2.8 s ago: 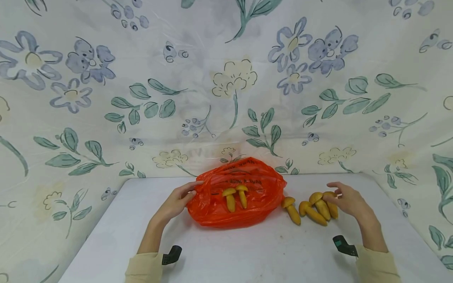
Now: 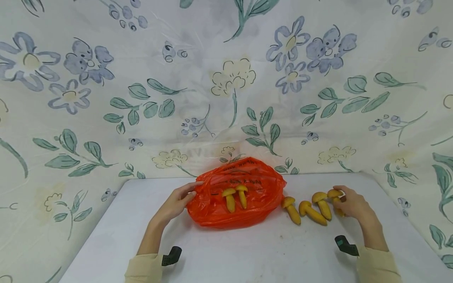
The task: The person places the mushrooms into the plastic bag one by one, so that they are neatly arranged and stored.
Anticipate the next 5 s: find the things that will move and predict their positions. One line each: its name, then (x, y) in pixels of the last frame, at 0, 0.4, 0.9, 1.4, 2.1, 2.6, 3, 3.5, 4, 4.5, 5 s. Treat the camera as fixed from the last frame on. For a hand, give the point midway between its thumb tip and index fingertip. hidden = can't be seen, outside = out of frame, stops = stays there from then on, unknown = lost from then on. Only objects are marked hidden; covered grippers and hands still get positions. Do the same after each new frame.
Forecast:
yellow mushroom: (336, 202) (339, 201) (339, 197) (335, 193) (326, 191) (316, 190) (307, 192) (299, 192) (289, 188) (284, 180) (272, 177)
right hand: (322, 195) (324, 194) (323, 191) (320, 187) (310, 186) (300, 186) (292, 188) (283, 188) (273, 183) (268, 177) (257, 172)

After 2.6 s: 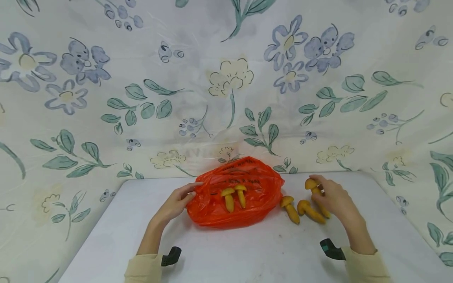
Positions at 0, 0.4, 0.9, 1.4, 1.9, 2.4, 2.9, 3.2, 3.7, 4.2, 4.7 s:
yellow mushroom: (314, 189) (306, 192) (298, 192) (287, 187) (282, 180) (271, 177) (260, 178) (255, 181) (253, 187) (253, 190) (253, 192)
right hand: (299, 186) (291, 188) (282, 188) (271, 183) (266, 177) (256, 172) (245, 174) (240, 176) (237, 181) (238, 184) (239, 186)

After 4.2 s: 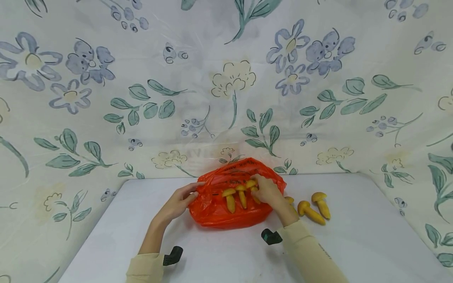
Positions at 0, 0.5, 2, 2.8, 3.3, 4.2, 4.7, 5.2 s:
right hand: (239, 184) (240, 187) (241, 189) (242, 184) (250, 183) (271, 185) (281, 187) (287, 189)

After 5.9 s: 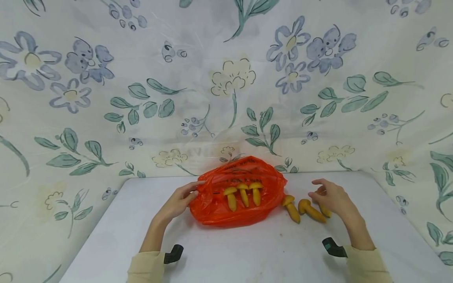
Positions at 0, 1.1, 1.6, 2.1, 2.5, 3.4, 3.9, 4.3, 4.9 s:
yellow mushroom: (323, 207) (323, 207) (322, 202) (321, 202) (322, 203) (322, 199) (322, 196) (318, 194) (312, 185)
right hand: (298, 189) (308, 196) (308, 198) (308, 197) (308, 197) (309, 193) (308, 192) (305, 190) (298, 181)

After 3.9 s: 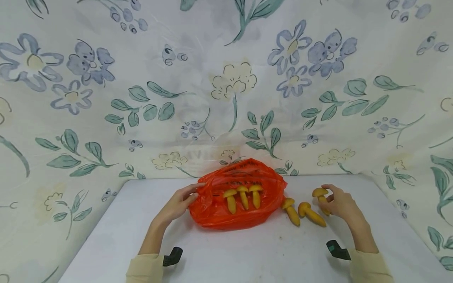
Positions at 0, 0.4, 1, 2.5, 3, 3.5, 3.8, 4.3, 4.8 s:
yellow mushroom: (322, 200) (318, 198) (312, 189) (288, 176) (278, 176) (268, 179) (263, 182) (250, 190) (235, 194)
right hand: (308, 195) (305, 194) (298, 184) (273, 171) (264, 171) (254, 174) (249, 177) (236, 184) (222, 188)

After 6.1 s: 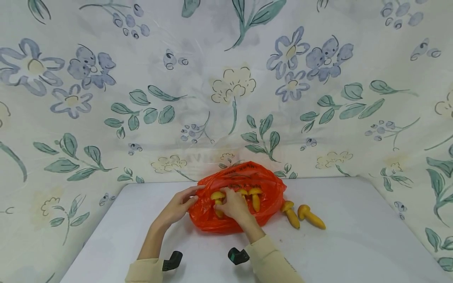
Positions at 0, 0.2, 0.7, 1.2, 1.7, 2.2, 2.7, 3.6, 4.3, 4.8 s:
right hand: (207, 197) (206, 197) (207, 195) (215, 191) (227, 187) (238, 187) (252, 188) (280, 186) (290, 196) (292, 205)

